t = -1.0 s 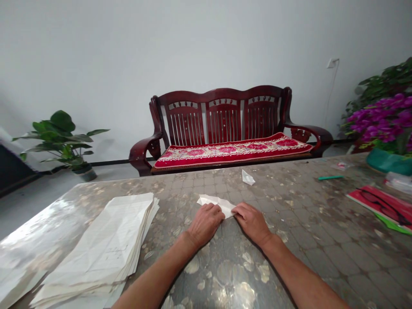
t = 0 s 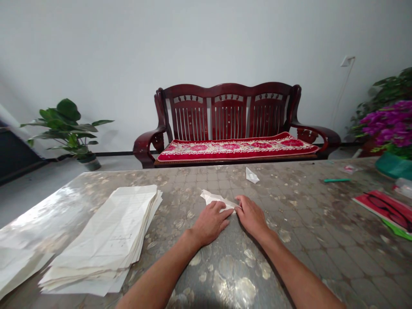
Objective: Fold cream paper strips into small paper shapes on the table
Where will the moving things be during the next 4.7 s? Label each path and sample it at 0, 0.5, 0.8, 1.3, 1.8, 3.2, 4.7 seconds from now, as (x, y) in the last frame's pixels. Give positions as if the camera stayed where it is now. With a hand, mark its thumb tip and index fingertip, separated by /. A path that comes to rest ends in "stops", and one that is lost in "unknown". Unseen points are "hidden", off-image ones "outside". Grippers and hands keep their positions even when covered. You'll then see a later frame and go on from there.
cream folded paper: (219, 201) (218, 202) (219, 207) (219, 208) (219, 222) (223, 201) (217, 190)
left hand: (229, 223)/(235, 212) (225, 222)/(231, 215) (214, 209)/(218, 208) (212, 200)/(209, 200) (218, 219)/(217, 211) (223, 222)/(223, 216) (211, 201)/(202, 184)
right hand: (238, 208)/(235, 201) (241, 211)/(233, 212) (242, 212)/(233, 214) (237, 209)/(238, 215) (236, 212)/(237, 206) (231, 217)/(230, 218) (227, 190)/(225, 193)

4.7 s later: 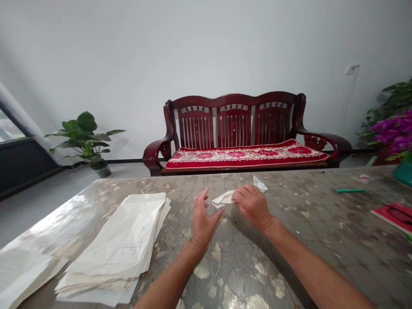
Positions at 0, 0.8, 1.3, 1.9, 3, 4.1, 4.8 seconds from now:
cream folded paper: (225, 198) (225, 214) (227, 219) (226, 217) (237, 218) (248, 219) (238, 215)
left hand: (219, 210)/(209, 192) (216, 219)/(219, 208) (220, 216)/(222, 218) (219, 215)/(222, 216) (221, 220)/(223, 222) (231, 221)/(231, 217) (223, 215)/(217, 217)
right hand: (235, 199)/(233, 202) (238, 215)/(234, 217) (237, 211)/(235, 214) (225, 224)/(220, 212) (244, 212)/(242, 215) (255, 204)/(254, 199) (252, 211)/(246, 199)

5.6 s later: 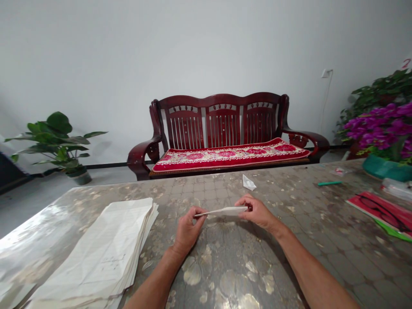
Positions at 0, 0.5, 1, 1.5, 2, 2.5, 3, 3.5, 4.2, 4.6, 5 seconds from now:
cream folded paper: (224, 212) (224, 214) (224, 216) (225, 216) (225, 218) (226, 218) stops
left hand: (204, 214)/(206, 215) (205, 222)/(210, 222) (206, 228)/(211, 231) (205, 228)/(212, 231) (209, 227)/(212, 231) (211, 226)/(212, 231) (211, 226)/(212, 229) (210, 227)/(211, 230) (212, 237)/(213, 239) (214, 237)/(215, 238) (212, 238)/(214, 236)
right hand: (241, 215)/(236, 207) (245, 211)/(238, 212) (247, 215)/(240, 214) (244, 209)/(242, 205) (243, 209)/(243, 214) (243, 213)/(245, 218) (244, 218)/(247, 224) (243, 220)/(247, 224) (246, 221)/(247, 226) (247, 229)/(248, 231) (245, 227)/(243, 226)

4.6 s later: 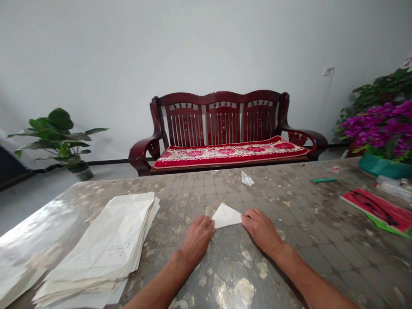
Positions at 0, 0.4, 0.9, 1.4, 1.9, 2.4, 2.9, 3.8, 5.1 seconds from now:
cream folded paper: (226, 216) (224, 214) (224, 213) (223, 212) (224, 207) (221, 206) (218, 212) (218, 212) (221, 214)
left hand: (212, 229)/(213, 230) (211, 230)/(213, 228) (213, 225)/(216, 221) (212, 224)/(213, 226) (215, 211)/(216, 208) (215, 203)/(216, 195) (209, 202)/(213, 200) (207, 219)/(214, 216) (219, 224)/(221, 209)
right hand: (243, 222)/(244, 224) (241, 220)/(240, 219) (239, 218)/(237, 217) (238, 217)/(235, 216) (235, 202)/(231, 188) (227, 204)/(222, 203) (229, 207)/(223, 193) (231, 217)/(222, 213) (228, 202)/(223, 194)

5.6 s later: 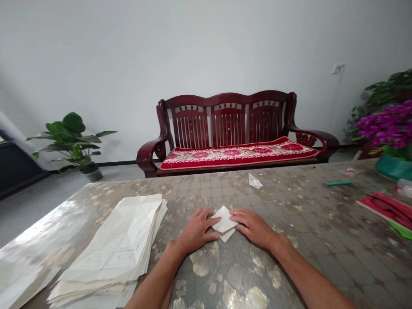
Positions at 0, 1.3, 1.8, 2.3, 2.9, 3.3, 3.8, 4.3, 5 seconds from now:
cream folded paper: (224, 222) (221, 225) (225, 227) (232, 238) (231, 210) (229, 220) (229, 214) stops
left hand: (219, 232)/(223, 220) (211, 216)/(216, 208) (223, 216)/(231, 208) (225, 237)/(225, 223) (227, 214)/(224, 211) (223, 221)/(228, 223) (222, 216)/(219, 223) (219, 213)/(216, 214) (227, 232)/(231, 214)
right hand: (235, 226)/(228, 220) (229, 227)/(219, 216) (235, 224)/(227, 218) (239, 220)/(232, 220) (236, 216)/(235, 209) (234, 215)/(234, 220) (238, 217)/(240, 223) (239, 217)/(236, 213) (228, 236)/(227, 215)

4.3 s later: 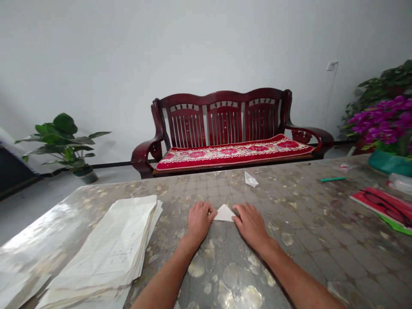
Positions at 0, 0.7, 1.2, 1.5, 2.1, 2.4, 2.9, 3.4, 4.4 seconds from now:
cream folded paper: (225, 214) (225, 212) (228, 213) (231, 211) (229, 213) (222, 216) (220, 218) (221, 220) (221, 223)
left hand: (215, 212)/(212, 214) (223, 231)/(227, 213) (223, 222)/(225, 215) (222, 217)/(226, 215) (224, 209)/(228, 206) (214, 213)/(220, 211) (217, 225)/(222, 211) (218, 244)/(221, 220) (213, 217)/(212, 223)
right hand: (235, 216)/(232, 212) (224, 235)/(223, 214) (235, 221)/(234, 207) (238, 217)/(235, 202) (236, 210)/(229, 199) (240, 212)/(232, 211) (227, 223)/(220, 220) (229, 225)/(221, 217) (230, 216)/(231, 223)

